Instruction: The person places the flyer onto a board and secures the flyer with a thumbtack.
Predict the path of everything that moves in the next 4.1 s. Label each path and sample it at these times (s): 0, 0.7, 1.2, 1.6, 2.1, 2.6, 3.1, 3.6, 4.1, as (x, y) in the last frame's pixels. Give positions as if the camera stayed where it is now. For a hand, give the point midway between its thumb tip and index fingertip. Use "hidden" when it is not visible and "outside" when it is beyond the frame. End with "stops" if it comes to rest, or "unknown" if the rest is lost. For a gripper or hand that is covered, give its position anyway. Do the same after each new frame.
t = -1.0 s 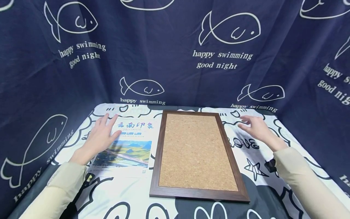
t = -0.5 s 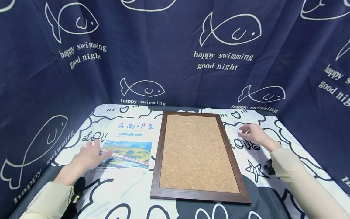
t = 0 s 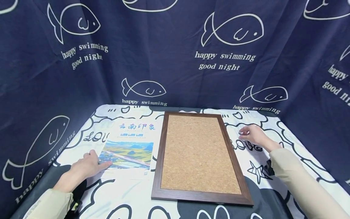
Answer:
landscape travel flyer: (130, 147) (130, 146) (130, 145) (130, 145) (130, 144) (129, 141) (129, 133) (137, 129) (147, 128)
left hand: (103, 160) (106, 159) (104, 155) (103, 153) (102, 155) (101, 152) (101, 146) (110, 143) (119, 139)

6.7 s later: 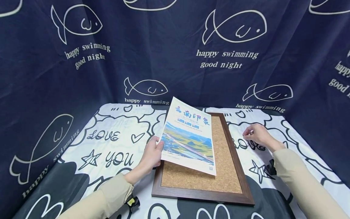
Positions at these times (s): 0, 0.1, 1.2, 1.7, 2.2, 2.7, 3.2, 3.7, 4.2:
landscape travel flyer: (188, 135) (189, 136) (195, 144) stops
small thumbtack: (244, 135) (244, 135) (244, 135) (244, 135) (244, 135) (244, 135) (242, 132) (232, 124) (217, 118)
left hand: (166, 143) (167, 144) (178, 149) (179, 153) (179, 155) (174, 149) (181, 156) unknown
right hand: (248, 137) (248, 137) (248, 137) (248, 137) (248, 137) (248, 137) (247, 133) (237, 126) (221, 119)

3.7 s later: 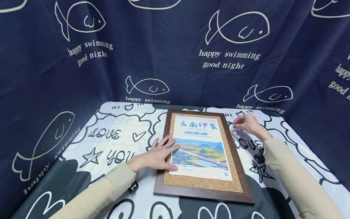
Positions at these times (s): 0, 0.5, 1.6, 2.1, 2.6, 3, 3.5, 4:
small thumbtack: (234, 124) (218, 118) (199, 117) stops
right hand: (238, 126) (222, 119) (202, 118) stops

